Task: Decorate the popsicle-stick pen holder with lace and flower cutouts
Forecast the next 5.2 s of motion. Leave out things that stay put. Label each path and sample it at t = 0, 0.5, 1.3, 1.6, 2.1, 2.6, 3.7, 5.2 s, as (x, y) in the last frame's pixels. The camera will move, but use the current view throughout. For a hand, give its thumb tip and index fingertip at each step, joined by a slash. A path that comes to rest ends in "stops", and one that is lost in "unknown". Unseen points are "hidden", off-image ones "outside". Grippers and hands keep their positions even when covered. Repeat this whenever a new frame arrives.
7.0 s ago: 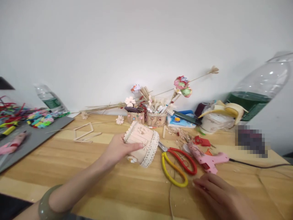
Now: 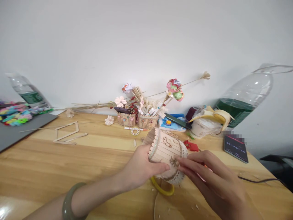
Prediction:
popsicle-stick pen holder with lace: (167, 156) (167, 154) (170, 154) (169, 153) (169, 151) (170, 149) (169, 146) (153, 158)
left hand: (173, 168)/(175, 152) (173, 166)/(175, 151) (174, 168)/(175, 151) (175, 168)/(176, 152) (176, 167)/(179, 150) (175, 168)/(177, 152) (178, 173)/(181, 152) (143, 173)/(152, 158)
right hand: (185, 164)/(179, 161) (183, 163)/(177, 158) (194, 177)/(180, 166) (194, 177)/(177, 166) unknown

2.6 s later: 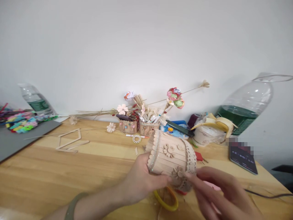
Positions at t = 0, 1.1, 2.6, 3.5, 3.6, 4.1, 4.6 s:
popsicle-stick pen holder with lace: (172, 159) (171, 156) (154, 168) (141, 188) (143, 186) (150, 191) (149, 201)
left hand: (177, 181)/(179, 163) (180, 186)/(182, 163) (144, 185)/(153, 168) (131, 219)/(141, 203) (132, 219)/(140, 201) outside/(151, 192) outside/(153, 199)
right hand: (206, 182)/(193, 167) (180, 169)/(185, 142) (182, 186)/(173, 179) (156, 193)/(170, 191) (157, 198)/(173, 196) (165, 199)/(178, 204) (165, 209)/(182, 206)

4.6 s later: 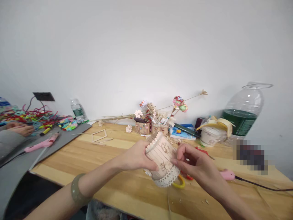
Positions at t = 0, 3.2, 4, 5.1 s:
popsicle-stick pen holder with lace: (162, 159) (146, 141) (141, 134) (145, 120)
dark green utility knife: (187, 130) (187, 130) hidden (186, 121)
left hand: (158, 172)/(164, 160) (143, 145)/(146, 141) (139, 134)/(142, 132) (147, 120)/(146, 115)
right hand: (171, 161)/(182, 163) (178, 174)/(176, 171) (177, 134)/(179, 131) (185, 123)/(189, 126)

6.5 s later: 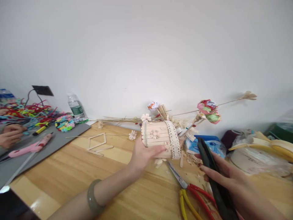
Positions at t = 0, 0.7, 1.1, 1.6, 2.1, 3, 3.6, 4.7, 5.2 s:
popsicle-stick pen holder with lace: (160, 140) (160, 143) (160, 139) (156, 136) (149, 133) (153, 135) (168, 152) (172, 155) (173, 157)
dark green utility knife: (215, 177) (206, 171) (228, 172) (185, 170) (189, 177) (197, 193) stops
left hand: (167, 146)/(161, 133) (158, 139)/(156, 129) (167, 148)/(163, 132) (163, 143)/(157, 125) (155, 135)/(152, 119) (155, 136)/(152, 120) (176, 164)/(169, 142) (182, 174)/(176, 150) (182, 174)/(174, 150)
right hand: (200, 163)/(197, 150) (201, 167)/(198, 150) (218, 160)/(215, 163) (187, 177)/(187, 168) (165, 169)/(166, 166) (171, 166)/(169, 171) (195, 170)/(190, 169) (190, 173)/(189, 176) (194, 174)/(191, 180)

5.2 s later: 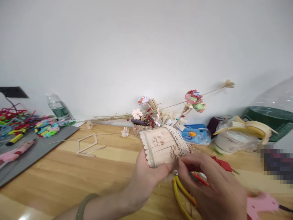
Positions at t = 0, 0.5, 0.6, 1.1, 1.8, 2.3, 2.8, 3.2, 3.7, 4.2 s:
popsicle-stick pen holder with lace: (164, 147) (165, 147) (164, 148) (165, 147) (160, 137) (168, 145) (168, 146) (168, 147) (161, 140) (165, 144)
left hand: (173, 162)/(165, 141) (172, 162)/(166, 144) (172, 162)/(165, 144) (172, 163)/(164, 142) (166, 156)/(162, 141) (174, 170)/(178, 153) (171, 171)/(177, 154) (175, 174)/(177, 155) (167, 159)/(167, 137) (173, 167)/(173, 145)
right hand: (184, 160)/(181, 165) (186, 159)/(184, 163) (189, 158)/(187, 159) (216, 164)/(212, 166) (180, 157)/(189, 136) (174, 162)/(187, 127) (174, 165)/(182, 130) (174, 163)/(181, 129) (169, 159)/(177, 128) (172, 153)/(181, 128)

